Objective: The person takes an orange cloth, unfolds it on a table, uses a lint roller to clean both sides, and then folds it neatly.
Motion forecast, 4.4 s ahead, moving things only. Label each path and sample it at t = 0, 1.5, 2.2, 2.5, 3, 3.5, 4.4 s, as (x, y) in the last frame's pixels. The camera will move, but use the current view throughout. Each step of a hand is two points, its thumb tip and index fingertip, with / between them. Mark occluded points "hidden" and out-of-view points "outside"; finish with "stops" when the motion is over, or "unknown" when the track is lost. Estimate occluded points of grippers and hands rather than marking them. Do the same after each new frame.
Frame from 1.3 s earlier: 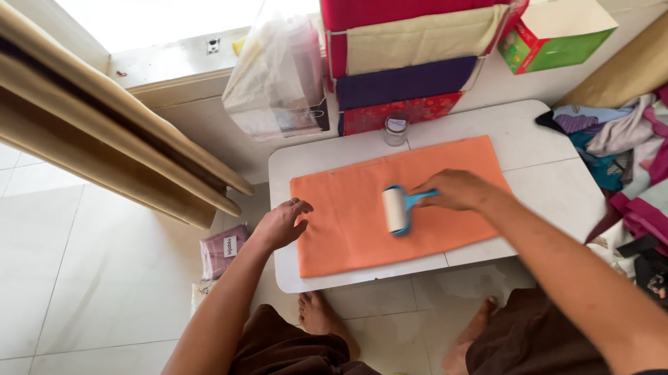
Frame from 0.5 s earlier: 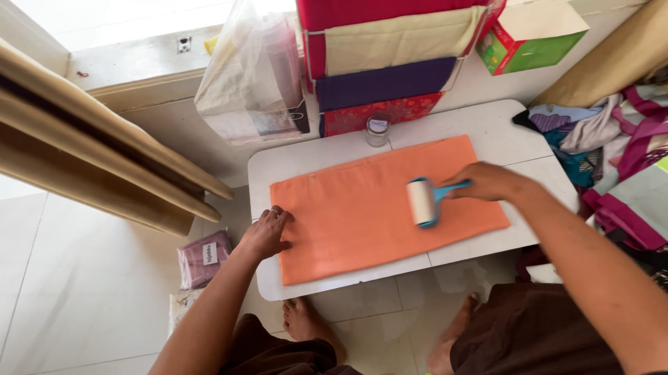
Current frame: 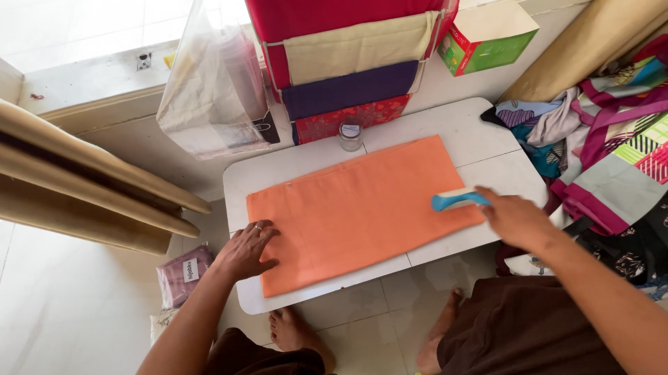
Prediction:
blue lint roller: (459, 199) (414, 155) (363, 161) (366, 223) (329, 165) (314, 212) (341, 199)
left hand: (272, 262)/(274, 234) (276, 252)/(264, 218) (276, 256)/(262, 213) (275, 256)/(262, 213) (271, 255)/(257, 213) (264, 244)/(244, 211) (275, 255)/(269, 215)
right hand: (485, 208)/(477, 191) (426, 168)/(426, 155) (374, 173)/(377, 157) (381, 232)/(380, 215) (344, 177)/(340, 161) (338, 208)/(323, 200) (372, 192)/(353, 186)

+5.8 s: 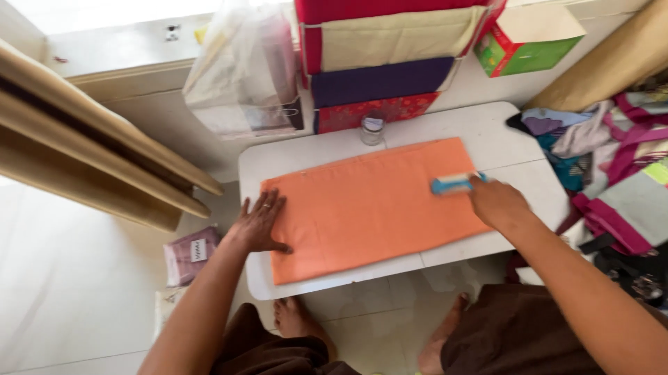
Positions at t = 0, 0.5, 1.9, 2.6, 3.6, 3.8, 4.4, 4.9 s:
blue lint roller: (459, 184) (469, 219) (512, 225) (445, 139) (422, 196) (402, 153) (462, 224) (344, 198)
left hand: (290, 254)/(284, 199) (290, 271)/(291, 213) (283, 264)/(284, 216) (280, 263)/(282, 219) (284, 267)/(284, 220) (285, 267)/(285, 220) (283, 250)/(276, 212) (266, 230)/(263, 197)
right hand: (479, 195)/(477, 184) (505, 226)/(493, 211) (546, 231)/(538, 220) (458, 147)/(458, 134) (441, 204)/(438, 192) (419, 166)/(417, 151) (486, 222)/(473, 206) (369, 192)/(355, 182)

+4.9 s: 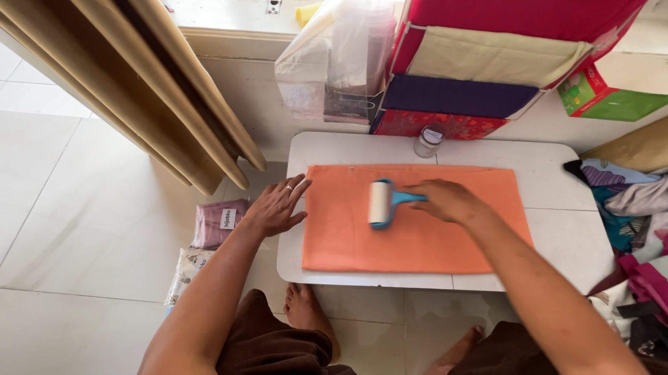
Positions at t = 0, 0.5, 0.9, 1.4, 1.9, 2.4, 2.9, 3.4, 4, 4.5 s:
blue lint roller: (385, 203) (317, 195) (350, 182) (353, 185) (538, 244) (492, 192) (496, 219) (513, 260) (324, 248) (438, 260)
left hand: (302, 214)/(307, 182) (300, 206)/(309, 166) (310, 208)/(316, 175) (304, 213)/(308, 182) (306, 212)/(308, 183) (317, 224)/(327, 199) (319, 224)/(327, 200) (313, 253)/(331, 209) (309, 214)/(322, 202) (308, 233)/(317, 207)
right hand: (413, 204)/(400, 191) (338, 194)/(330, 182) (371, 183)/(360, 172) (378, 190)/(367, 177) (571, 256)/(565, 241) (506, 206)/(511, 198) (514, 235)/(520, 228) (547, 275)/(528, 254) (350, 255)/(336, 240) (471, 271)/(458, 253)

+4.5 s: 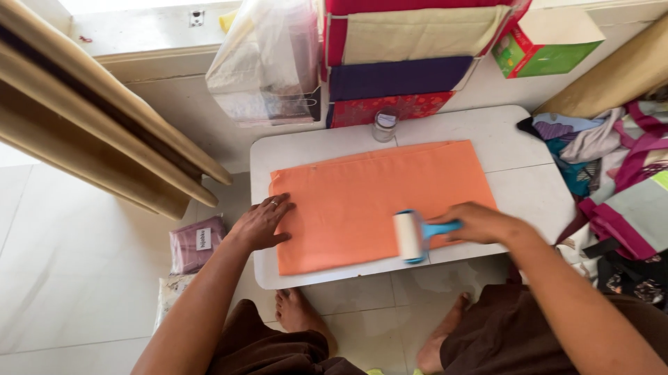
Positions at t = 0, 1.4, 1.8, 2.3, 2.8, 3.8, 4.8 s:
blue lint roller: (414, 235) (414, 184) (401, 156) (332, 156) (279, 175) (318, 256) (517, 231)
left hand: (286, 236)/(290, 208) (288, 241)/(286, 199) (285, 219)/(276, 183) (270, 219)/(268, 206) (249, 209)/(254, 200) (264, 208)/(271, 204) (276, 236)/(280, 206)
right hand: (446, 239)/(433, 225) (427, 194)/(433, 183) (410, 168)/(417, 156) (345, 164)/(346, 148) (289, 184)/(292, 168) (342, 257)/(329, 243) (555, 238)/(538, 221)

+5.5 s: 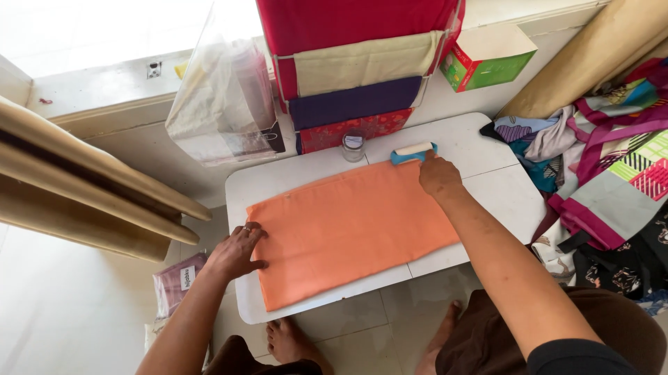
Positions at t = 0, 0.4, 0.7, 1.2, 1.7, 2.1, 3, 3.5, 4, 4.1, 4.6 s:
blue lint roller: (414, 154) (454, 234) (413, 247) (360, 168) (399, 260) (341, 206) (364, 267) (289, 194) (333, 283) (338, 286) (276, 242)
left hand: (262, 265)/(263, 238) (262, 267)/(261, 239) (263, 267)/(261, 238) (265, 268)/(261, 240) (263, 265)/(263, 237) (264, 267)/(261, 239) (264, 263)/(259, 226) (253, 256)/(255, 228) (243, 248)/(256, 229) (243, 249)/(255, 230) (224, 248)/(241, 220)
right hand: (427, 165)/(432, 155) (474, 243)/(478, 235) (438, 256)/(431, 236) (371, 180)/(368, 165) (414, 271)/(411, 254) (349, 219)/(350, 207) (382, 289)/(378, 263) (299, 205)/(299, 190) (348, 301)/(346, 279) (354, 306)/(352, 284) (288, 267)/(288, 242)

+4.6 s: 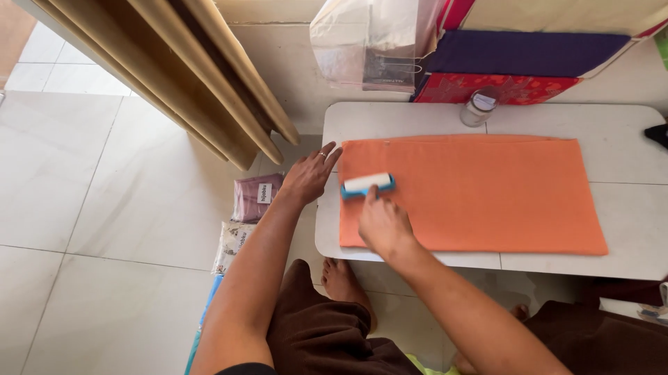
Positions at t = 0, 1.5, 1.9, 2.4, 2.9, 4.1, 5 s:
blue lint roller: (368, 185) (582, 240) (570, 233) (537, 150) (428, 166) outside outside
orange cloth: (467, 193) (467, 193) (467, 193) (467, 193) (467, 193) (467, 193) (472, 181)
left hand: (315, 174)/(338, 152) (344, 233)/(361, 180) (357, 213)/(360, 174) (344, 203)/(343, 159) (339, 181)/(342, 145) (367, 255)/(384, 229) (376, 223)/(377, 222)
right hand: (374, 213)/(379, 190) (624, 252)/(611, 236) (614, 252)/(611, 229) (567, 159)/(566, 143) (449, 162)/(438, 155) outside (585, 235)/(583, 235)

